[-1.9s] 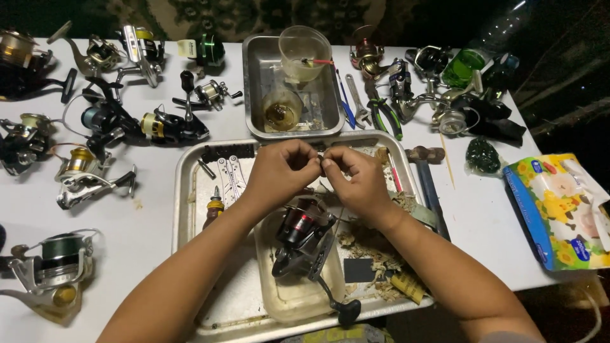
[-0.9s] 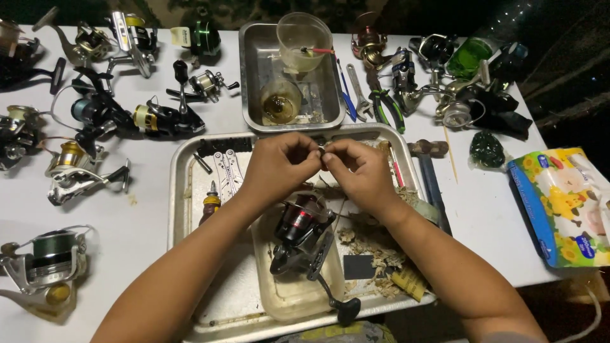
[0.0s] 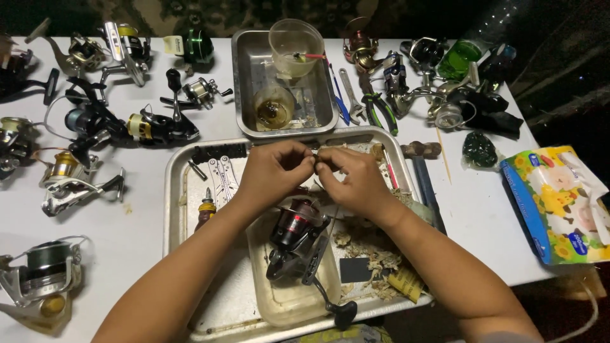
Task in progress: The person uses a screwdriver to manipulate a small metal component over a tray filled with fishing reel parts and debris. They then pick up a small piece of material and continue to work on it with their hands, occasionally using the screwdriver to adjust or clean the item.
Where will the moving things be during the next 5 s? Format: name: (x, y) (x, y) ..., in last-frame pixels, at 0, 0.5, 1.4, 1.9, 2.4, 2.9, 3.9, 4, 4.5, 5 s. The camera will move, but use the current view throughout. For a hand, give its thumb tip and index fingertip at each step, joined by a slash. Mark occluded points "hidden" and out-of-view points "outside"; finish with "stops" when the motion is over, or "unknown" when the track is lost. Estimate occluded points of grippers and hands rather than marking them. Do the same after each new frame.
right hand: (314, 163)/(311, 163) (322, 156)/(320, 157) (321, 157)/(319, 159) (318, 158)/(316, 160) (320, 156)/(317, 159) (313, 160)/(310, 150) (317, 159)/(317, 159) stops

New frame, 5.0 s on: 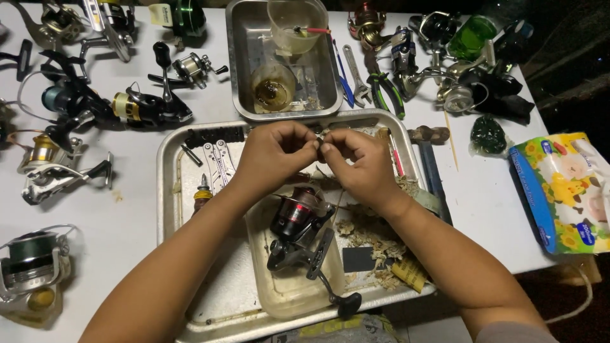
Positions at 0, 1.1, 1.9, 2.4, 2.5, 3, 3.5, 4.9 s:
left hand: (317, 149)/(316, 144) (316, 151)/(315, 148) (311, 137)/(315, 138) (319, 138)/(321, 136) (317, 136)/(319, 134) (323, 144)/(322, 138) (323, 137)/(321, 128) (317, 145)/(319, 124)
right hand: (321, 143)/(319, 144) (324, 143)/(320, 147) (340, 130)/(337, 132) (330, 135)/(329, 138) (329, 138)/(327, 139) (327, 134)/(324, 130) (327, 132)/(326, 128) (327, 140)/(327, 134)

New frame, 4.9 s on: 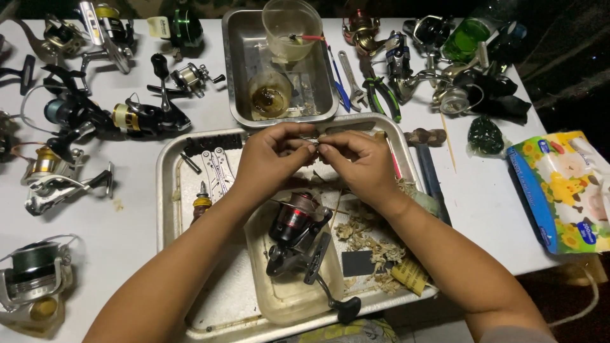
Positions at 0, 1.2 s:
left hand: (312, 150)/(314, 129) (313, 154)/(319, 145)

